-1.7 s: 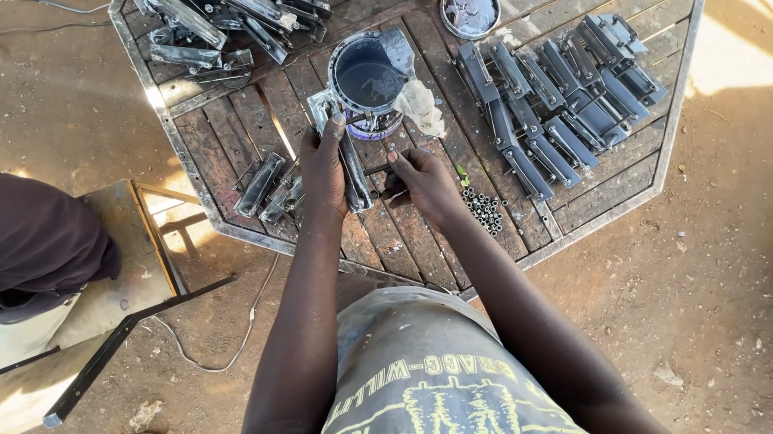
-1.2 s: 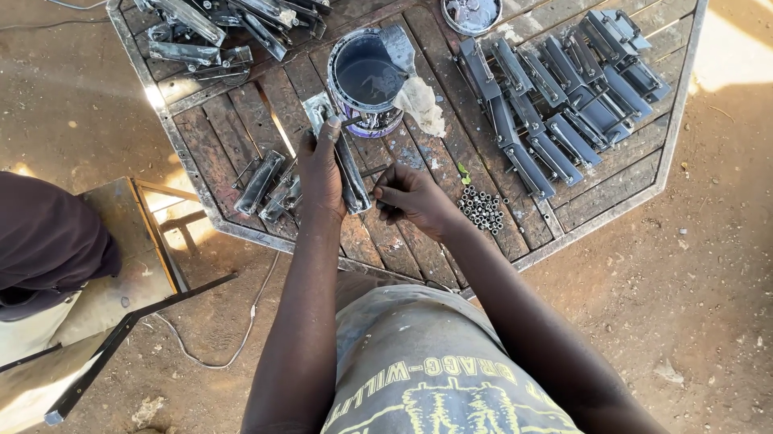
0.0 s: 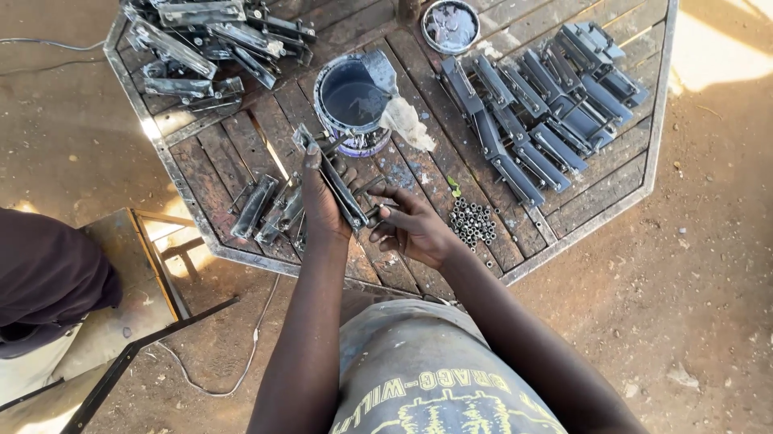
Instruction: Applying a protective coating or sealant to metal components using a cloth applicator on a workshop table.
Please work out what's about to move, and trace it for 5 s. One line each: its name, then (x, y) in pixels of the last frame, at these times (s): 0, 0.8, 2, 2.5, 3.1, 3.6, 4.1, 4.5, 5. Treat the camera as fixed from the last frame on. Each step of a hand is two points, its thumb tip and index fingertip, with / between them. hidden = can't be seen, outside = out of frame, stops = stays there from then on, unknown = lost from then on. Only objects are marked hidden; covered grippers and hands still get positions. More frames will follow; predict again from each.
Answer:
metal clamp bracket with long bolts: (336, 183) (331, 184) (340, 177) (348, 180) (378, 182) (378, 179) (378, 174) stops
left hand: (312, 141)/(327, 155) (294, 156)/(319, 160) (308, 146)/(347, 163) (324, 140)/(351, 150) (374, 139)/(369, 141) (373, 136)/(370, 139) (372, 128)/(368, 128) (366, 129)/(364, 128) (375, 126)/(363, 125)
right hand: (383, 211)/(373, 190) (392, 197)/(386, 187) (389, 201)/(372, 185) (405, 172)/(392, 184) (424, 143)/(418, 156) (414, 161)/(416, 136) (419, 138)/(408, 148) (416, 149)/(414, 136) (420, 136)/(405, 145)

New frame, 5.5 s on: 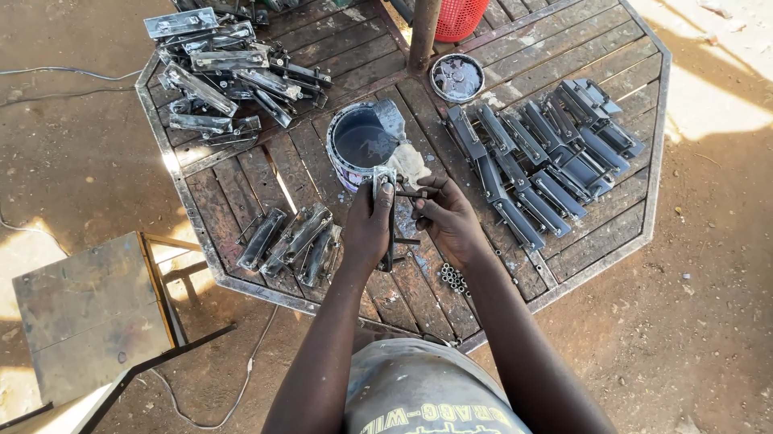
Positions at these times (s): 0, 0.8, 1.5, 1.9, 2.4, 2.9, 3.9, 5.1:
left hand: (386, 181)/(371, 176) (387, 179)/(384, 177) (407, 181)/(407, 182) (397, 178)/(391, 175) (391, 177)/(384, 173) (394, 181)/(397, 182) (406, 188)/(415, 203) (403, 187)/(413, 202)
right hand: (418, 200)/(420, 183) (429, 185)/(426, 180) (438, 172)/(430, 183) (429, 204)/(416, 181) (436, 198)/(414, 173) (439, 171)/(432, 177) (435, 192)/(436, 180) (437, 192)/(430, 189)

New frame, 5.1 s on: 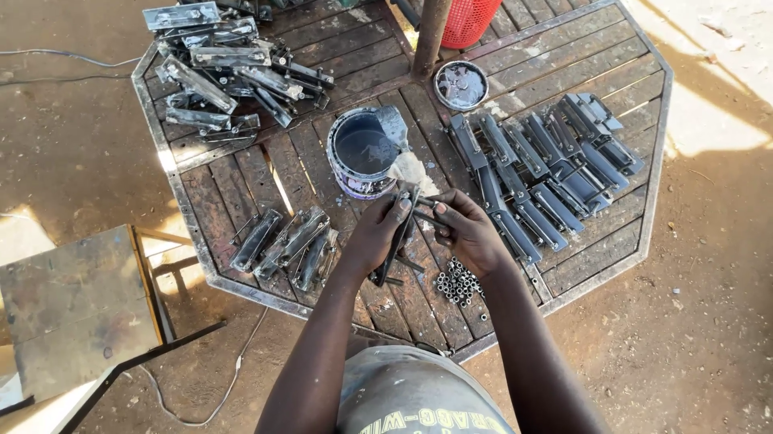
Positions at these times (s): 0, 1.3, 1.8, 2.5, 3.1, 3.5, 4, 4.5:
metal clamp bracket with long bolts: (395, 235) (391, 237) (360, 239) (347, 261) (332, 251) (300, 255) (311, 261) (338, 248)
metal clamp bracket: (296, 241) (296, 241) (296, 241) (296, 241) (296, 241) (277, 228) (271, 226) (285, 232)
left hand: (406, 200)/(415, 215) (402, 204)/(410, 212) (359, 204)/(366, 216) (345, 224)/(348, 236) (326, 216)/(318, 223) (278, 221)/(252, 220) (294, 227)/(277, 212) (269, 218)/(275, 218)
right hand: (439, 207)/(432, 202) (443, 205)/(437, 198) (465, 241)/(464, 243) (399, 265)/(399, 255) (397, 267)/(396, 265) (322, 251)/(319, 252) (314, 250)/(331, 251) (353, 238)/(351, 234)

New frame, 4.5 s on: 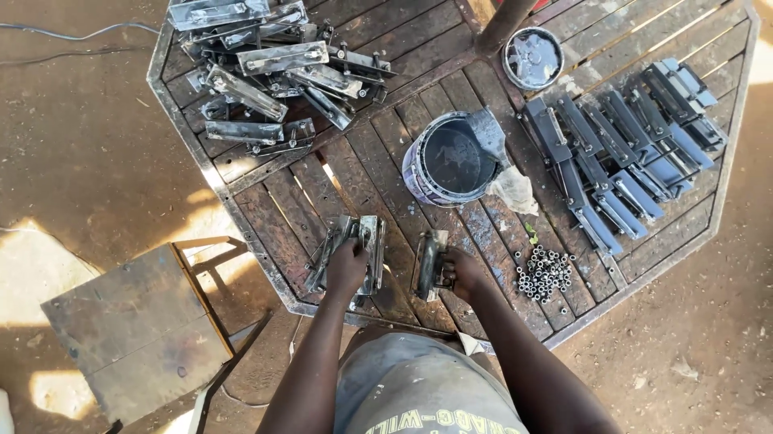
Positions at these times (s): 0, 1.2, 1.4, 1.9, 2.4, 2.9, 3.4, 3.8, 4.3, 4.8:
metal clamp bracket with long bolts: (244, 133) (244, 133) (244, 133) (244, 133) (244, 131) (278, 138) (324, 191) (355, 194) (385, 203) (391, 224)
metal clamp bracket: (324, 258) (340, 242) (309, 252) (330, 264) stops
metal clamp bracket: (376, 257) (412, 251) (405, 243) (399, 250) (393, 243) (386, 252) (381, 278) stops
left hand: (365, 250)/(364, 244) (355, 249)/(323, 238) (310, 250)/(309, 249) (359, 227)/(356, 227) (265, 151)/(257, 130) (305, 129)/(293, 138) (321, 187)/(295, 197) (359, 193)/(330, 199) (337, 175)/(367, 176) (363, 186)/(374, 194)
right hand: (447, 256)/(445, 252) (426, 246)/(418, 251) (425, 242)/(414, 244) (411, 245)/(417, 241) (422, 235)/(421, 234) (388, 223)/(387, 222) (394, 214)/(391, 212) (373, 215)/(389, 193) (397, 212)/(393, 186) (403, 245)/(400, 217)

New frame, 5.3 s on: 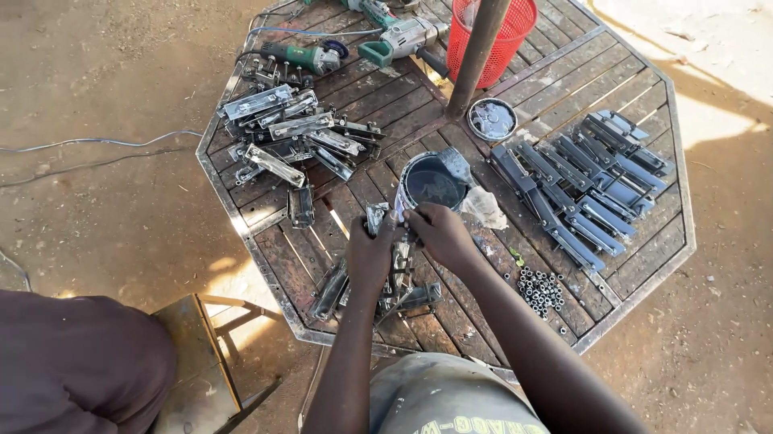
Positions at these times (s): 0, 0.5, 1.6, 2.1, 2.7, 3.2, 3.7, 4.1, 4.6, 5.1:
metal clamp bracket with long bolts: (384, 245) (423, 267) (463, 269) (465, 266) (466, 266) (467, 271) (446, 267) (446, 270) (436, 256) (443, 260)
left hand: (391, 212)/(372, 218) (427, 235)/(408, 245) (465, 227)/(419, 241) (465, 224)/(418, 239) (469, 226)/(418, 242) (469, 231)/(430, 243) (448, 232)/(408, 251) (443, 233)/(407, 257) (427, 223)/(399, 245) (429, 223)/(402, 247)
right hand: (411, 213)/(408, 225) (457, 247)/(455, 225) (504, 242)/(489, 235) (494, 235)/(486, 229) (495, 242)/(493, 236) (493, 252)/(485, 229) (493, 259)/(487, 260) (493, 271)/(484, 262) (491, 266)/(488, 249) (480, 251)/(475, 248)

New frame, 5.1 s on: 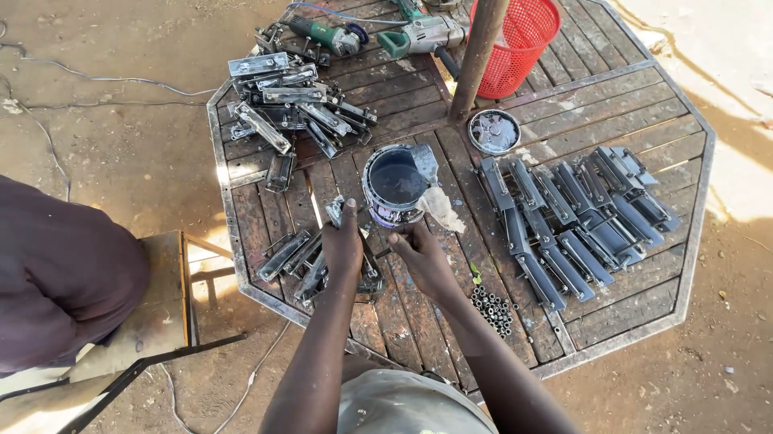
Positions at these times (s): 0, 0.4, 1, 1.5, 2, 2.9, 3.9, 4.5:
left hand: (349, 199)/(333, 222) (351, 201)/(336, 224) (351, 203)/(333, 223) (351, 207)/(342, 225) (352, 208)/(338, 226) (353, 201)/(342, 219) (323, 206)/(350, 216) (323, 204)/(350, 217)
right hand: (390, 238)/(392, 236) (382, 248)/(382, 243) (393, 246)/(386, 249) (391, 261)/(382, 250) (394, 249)/(380, 255) (400, 257)/(393, 254) (388, 275)/(376, 248) (402, 271)/(384, 262)

